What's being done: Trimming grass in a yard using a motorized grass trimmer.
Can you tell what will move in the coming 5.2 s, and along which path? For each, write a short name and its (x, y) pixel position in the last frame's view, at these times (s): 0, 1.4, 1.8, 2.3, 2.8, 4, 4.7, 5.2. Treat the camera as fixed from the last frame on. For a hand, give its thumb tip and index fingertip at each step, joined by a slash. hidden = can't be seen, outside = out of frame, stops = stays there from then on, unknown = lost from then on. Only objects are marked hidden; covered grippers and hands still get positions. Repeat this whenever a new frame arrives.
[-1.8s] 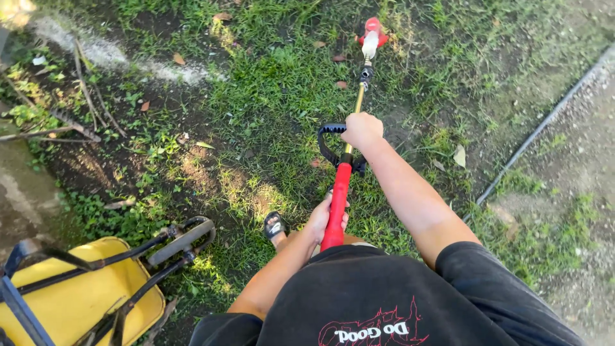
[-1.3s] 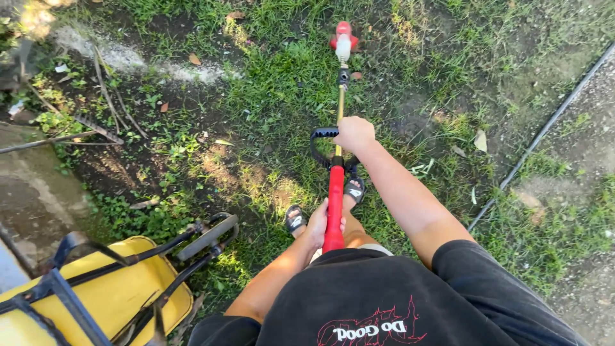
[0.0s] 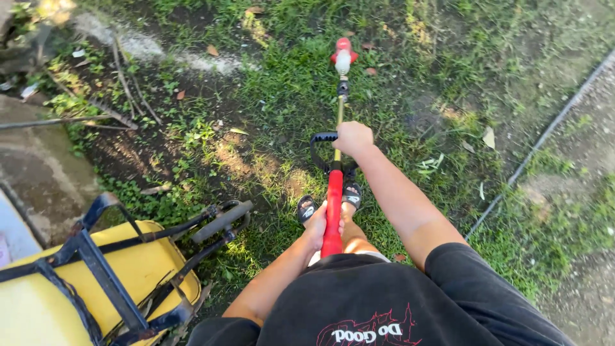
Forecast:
red grass trimmer: (337, 157) (348, 164) (313, 159) (329, 162) (329, 168) (348, 190) (290, 195) (301, 189)
left hand: (325, 200)/(341, 212) (332, 207)/(345, 220) (308, 207)/(325, 214) (317, 207)/(334, 216) (318, 213)/(334, 223) (334, 235)/(351, 247) (294, 241)/(312, 245) (301, 235)/(318, 241)
right hand: (337, 146)/(342, 140) (343, 153)/(354, 148) (312, 150)/(317, 144) (328, 152)/(333, 147) (327, 156)/(332, 151) (346, 180)/(352, 174) (286, 184)/(288, 180) (298, 178)/(301, 171)

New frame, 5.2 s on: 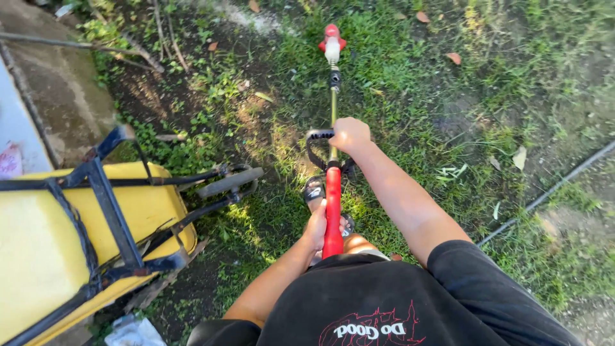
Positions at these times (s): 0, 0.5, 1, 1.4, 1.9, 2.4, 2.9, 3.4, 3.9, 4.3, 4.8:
red grass trimmer: (333, 154) (376, 156) (346, 147) (325, 150) (362, 147) (350, 147) (315, 157) (344, 160) (330, 167) (306, 172) (357, 173)
left hand: (323, 199)/(338, 209) (354, 197)/(367, 211) (331, 194)/(349, 204) (323, 195)/(336, 204) (348, 192)/(364, 204) (341, 193)/(359, 202) (318, 202)/(335, 209) (337, 206)/(352, 215) (327, 212)/(343, 221) (309, 218)/(327, 222) (342, 218)/(358, 228)
right hand: (333, 142)/(337, 136) (376, 145)/(382, 141) (346, 136)/(351, 131) (324, 140)/(327, 134) (361, 136)/(366, 131) (347, 136)/(351, 131) (313, 147)/(316, 142) (339, 150)/(343, 145) (327, 157)/(329, 151) (305, 161)/(306, 157) (356, 162)/(362, 155)

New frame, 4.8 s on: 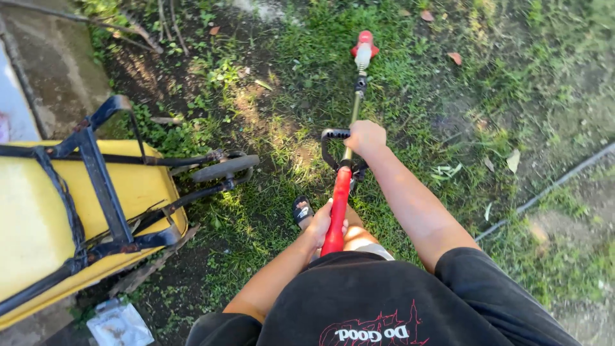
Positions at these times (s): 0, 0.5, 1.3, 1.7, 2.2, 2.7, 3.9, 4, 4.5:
red grass trimmer: (348, 154) (364, 159) (321, 150) (352, 141) (360, 133) (315, 140) (371, 156) (364, 157) (334, 160)
left hand: (331, 199)/(346, 209) (341, 201)/(356, 213) (312, 197)/(330, 204) (336, 188)/(352, 196) (347, 178)/(362, 189) (316, 187)/(333, 190) (348, 198)/(363, 212) (344, 200)/(359, 212) (325, 204)/(340, 215)
right hand: (347, 142)/(353, 136) (366, 148)/(371, 142) (321, 140)/(323, 135) (351, 131)/(355, 126) (357, 122)/(362, 117) (313, 131)/(315, 124) (369, 145)/(376, 140) (363, 146)/(369, 140) (334, 147)/(336, 142)

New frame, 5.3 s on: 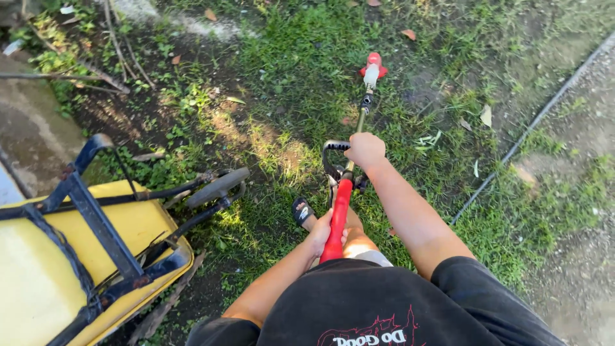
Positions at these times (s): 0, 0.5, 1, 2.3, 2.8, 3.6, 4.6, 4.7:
red grass trimmer: (350, 165) (326, 158) (285, 159) (321, 139) (310, 144) (359, 120) (311, 143) (306, 146)
left hand: (331, 208)/(346, 219) (317, 204)/(333, 215) (292, 207)/(310, 211) (328, 182)/(347, 188) (322, 188)/(340, 191) (354, 169)/(372, 176) (323, 187)/(341, 189) (319, 189)/(336, 190)
right hand: (348, 154)/(354, 149) (323, 147)/(326, 142) (280, 149)/(282, 143) (315, 129)/(316, 123) (306, 135)/(308, 127) (354, 110)/(358, 103) (303, 136)/(305, 128) (298, 139)/(300, 131)

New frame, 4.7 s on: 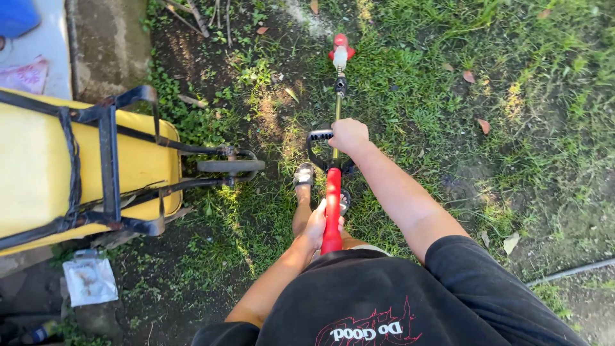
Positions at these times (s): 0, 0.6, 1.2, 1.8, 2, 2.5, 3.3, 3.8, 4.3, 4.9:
red grass trimmer: (335, 154) (349, 154) (407, 158) (423, 151) (427, 146) (440, 135) (379, 118) (394, 125) (424, 140) (371, 126)
left hand: (325, 198)/(339, 208) (335, 196)/(349, 209) (374, 196)/(386, 212) (385, 186)/(395, 203) (389, 180)/(399, 198) (398, 170)/(408, 188) (355, 162)/(370, 176) (364, 168)/(377, 182) (384, 175)/(396, 193) (351, 172)/(365, 186)
right hand: (333, 144)/(338, 138) (349, 144)/(355, 138) (410, 149)/(417, 145) (428, 141)/(436, 138) (434, 135)/(442, 133) (447, 121)/(453, 119) (380, 107)/(387, 103) (395, 113)/(403, 110) (426, 125)/(434, 123) (372, 115)/(380, 111)

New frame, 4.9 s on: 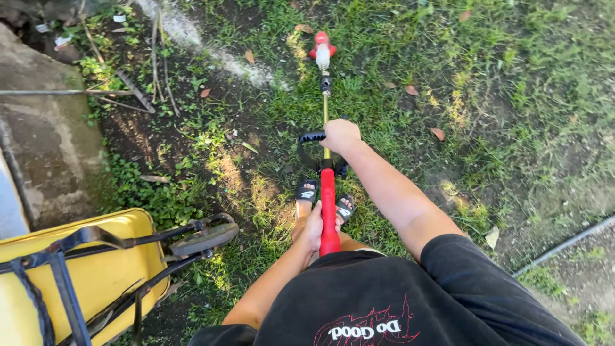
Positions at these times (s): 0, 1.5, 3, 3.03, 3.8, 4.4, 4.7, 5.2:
red grass trimmer: (327, 154) (349, 154) (340, 152) (340, 151) (368, 149) (398, 162) (400, 163) (387, 169)
left hand: (320, 200)/(336, 210) (336, 199)/(353, 209) (328, 198)/(345, 209) (329, 197)/(345, 208) (345, 191)/(360, 204) (362, 198)/(372, 216) (363, 199)/(373, 216) (351, 205)/(361, 222)
right hand: (324, 144)/(330, 139) (350, 143)/(354, 137) (338, 141)/(344, 135) (338, 141)/(344, 135) (369, 137)/(377, 133) (404, 153)/(410, 150) (408, 154)/(416, 151) (396, 159)/(402, 156)

